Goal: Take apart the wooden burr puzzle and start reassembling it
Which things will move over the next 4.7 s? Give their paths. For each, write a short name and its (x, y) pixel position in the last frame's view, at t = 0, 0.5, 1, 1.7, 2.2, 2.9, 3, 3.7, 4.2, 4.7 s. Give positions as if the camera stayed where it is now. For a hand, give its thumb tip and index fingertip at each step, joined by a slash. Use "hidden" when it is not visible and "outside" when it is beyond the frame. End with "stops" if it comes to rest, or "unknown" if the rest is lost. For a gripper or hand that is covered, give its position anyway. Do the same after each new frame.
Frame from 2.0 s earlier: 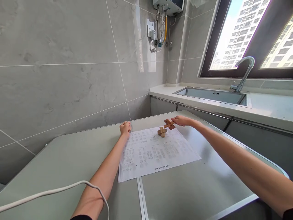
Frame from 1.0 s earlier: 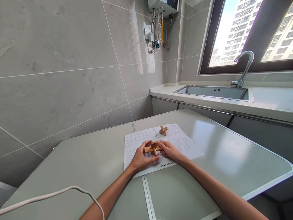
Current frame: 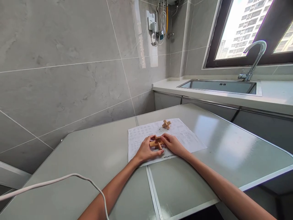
flat slotted wooden puzzle slat: (159, 145) (159, 145) (159, 145) (156, 142) (157, 142) (157, 143) (157, 144) (157, 143) (155, 138) (156, 140)
left hand: (163, 152)/(157, 137) (163, 152)/(157, 137) (164, 153)/(157, 135) (162, 148)/(154, 133) (163, 151)/(154, 134) (163, 151)/(153, 135) (163, 151)/(154, 135) (163, 151)/(153, 135) (159, 144)/(152, 134) (160, 152)/(156, 134)
right hand: (160, 137)/(161, 142) (159, 137)/(161, 142) (160, 136)/(160, 141) (159, 139)/(158, 137) (160, 139)/(160, 139) (160, 139)/(160, 140) (160, 139)/(161, 139) (160, 139)/(161, 140) (161, 136)/(160, 139) (160, 147)/(166, 150)

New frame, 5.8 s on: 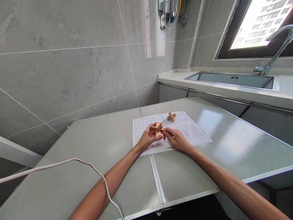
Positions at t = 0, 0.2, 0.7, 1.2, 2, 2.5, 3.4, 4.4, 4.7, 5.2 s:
flat notched wooden puzzle slat: (157, 128) (157, 129) (157, 129) (158, 134) (160, 133) (158, 134) (159, 133) (158, 135) (157, 145) (145, 146)
flat wooden puzzle slat with side notch: (158, 128) (158, 129) (158, 129) (161, 133) (163, 132) (162, 132) (163, 133) (164, 129) (166, 135) (166, 145)
flat slotted wooden puzzle slat: (158, 128) (158, 129) (158, 129) (160, 133) (162, 136) (160, 134) (163, 136) (166, 129) (168, 136) (169, 146)
white printed instruction sheet: (168, 131) (168, 131) (168, 131) (168, 131) (168, 131) (168, 131) (168, 131) (169, 134) (171, 142) (176, 149)
left hand: (164, 137)/(161, 125) (164, 139)/(160, 125) (164, 137)/(158, 125) (167, 141)/(158, 123) (169, 146)/(161, 126) (169, 144)/(159, 126) (171, 146)/(164, 128) (161, 134)/(159, 130) (160, 142)/(159, 139) (149, 141)/(148, 139)
right hand: (163, 132)/(162, 136) (164, 132)/(162, 136) (163, 133)/(162, 138) (164, 136)/(163, 137) (165, 134)/(167, 138) (167, 127)/(171, 136) (165, 130)/(170, 138) (168, 127)/(171, 135) (172, 133)/(175, 144) (174, 145)/(175, 158)

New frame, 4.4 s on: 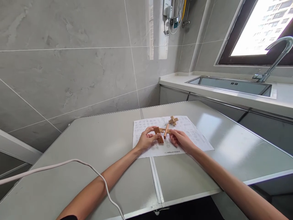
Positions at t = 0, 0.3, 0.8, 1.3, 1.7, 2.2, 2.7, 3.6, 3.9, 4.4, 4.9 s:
flat notched wooden puzzle slat: (158, 136) (157, 146) (146, 146) (145, 148) (146, 150) (147, 146) stops
flat wooden puzzle slat with side notch: (164, 131) (166, 137) (166, 146) (164, 152) (162, 155) (163, 158) (162, 161) (162, 163) (164, 162) (166, 162) (166, 159)
flat slotted wooden puzzle slat: (166, 131) (169, 137) (169, 147) (166, 154) (165, 156) (164, 159) (165, 164) (166, 167) (170, 169) (174, 169) (174, 163)
white printed instruction sheet: (169, 135) (172, 143) (176, 150) (176, 150) (178, 153) stops
left hand: (162, 135)/(160, 131) (160, 143)/(159, 141) (149, 142)/(148, 139) (147, 142)/(146, 140) (148, 144)/(148, 140) (158, 153)/(161, 156) (161, 156)/(161, 159) (160, 156)/(161, 158) stops
right hand: (169, 129)/(171, 137) (172, 135)/(174, 145) (174, 146)/(175, 159) (170, 154)/(173, 166) (170, 158)/(174, 168) (171, 160)/(173, 169) (173, 159)/(168, 151) (169, 173)/(166, 158) (170, 169)/(169, 160) (173, 164)/(172, 162) (175, 161)/(172, 162)

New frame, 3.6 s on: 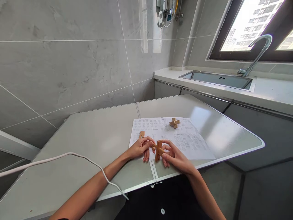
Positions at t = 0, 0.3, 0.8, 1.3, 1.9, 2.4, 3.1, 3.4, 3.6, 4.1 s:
flat wooden puzzle slat with side notch: (155, 149) (157, 147) (159, 147) (159, 145) stops
flat slotted wooden puzzle slat: (158, 151) (162, 152) (165, 152) (166, 148) (165, 149) (166, 147) (168, 146) (169, 147) (169, 146) (170, 144)
right hand: (161, 155)/(159, 144) (162, 152)/(162, 145) (165, 148)/(164, 147) (166, 146)/(164, 147) (166, 148)/(164, 148) (168, 146)/(166, 146) (169, 144)/(166, 144) (170, 143)/(166, 140) (171, 142)/(168, 137) (172, 142)/(170, 136)

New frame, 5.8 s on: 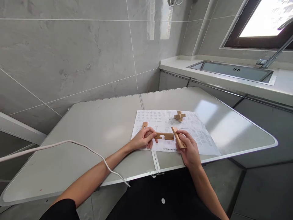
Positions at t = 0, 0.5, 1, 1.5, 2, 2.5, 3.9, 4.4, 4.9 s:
flat notched wooden puzzle slat: (145, 126) (145, 126) (145, 126) (145, 126) hidden hidden (145, 124) (145, 122) (145, 120)
flat wooden puzzle slat with side notch: (164, 136) (157, 129) (162, 135) (161, 137) (159, 136) (156, 133) hidden hidden hidden
flat slotted wooden puzzle slat: (179, 138) (167, 139) (164, 141) (165, 141) (164, 140) (161, 136) (154, 124) stops
left hand: (158, 133)/(155, 137) (154, 133)/(152, 135) (157, 141)/(155, 143) (159, 144)/(158, 143) (152, 131)/(150, 126) (158, 143)/(158, 127) (148, 129)/(149, 119) (149, 131)/(154, 124) (150, 132)/(158, 129)
right hand: (180, 135)/(176, 134) (168, 136)/(166, 137) (164, 138)/(164, 138) (165, 139)/(165, 139) (165, 140)/(164, 140) (163, 142)/(161, 139) (163, 143)/(160, 140) stops

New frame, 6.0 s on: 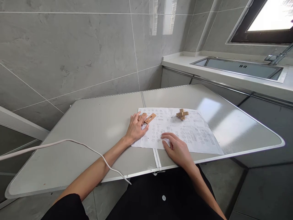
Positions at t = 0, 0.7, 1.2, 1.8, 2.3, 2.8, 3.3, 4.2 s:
flat wooden puzzle slat with side notch: (143, 118) (144, 114) (145, 111) (144, 114) stops
flat slotted wooden puzzle slat: (150, 119) (151, 117) (150, 111) stops
small chunky wooden burr puzzle: (182, 114) (182, 114) (182, 114) (182, 114) (179, 115) (172, 118) (154, 128) (153, 133)
left hand: (148, 125)/(148, 117) (151, 128)/(155, 121) (149, 119)/(153, 114) (158, 139)/(163, 132) (157, 139)/(162, 133) (157, 139)/(162, 132) (158, 132)/(160, 126) (160, 143)/(155, 130)
right hand: (164, 141)/(161, 140) (164, 141)/(161, 140) (164, 141)/(161, 140) (165, 141)/(162, 139) (177, 122)/(178, 115) (175, 117)/(175, 119) (157, 134)/(161, 129) (156, 136)/(157, 135)

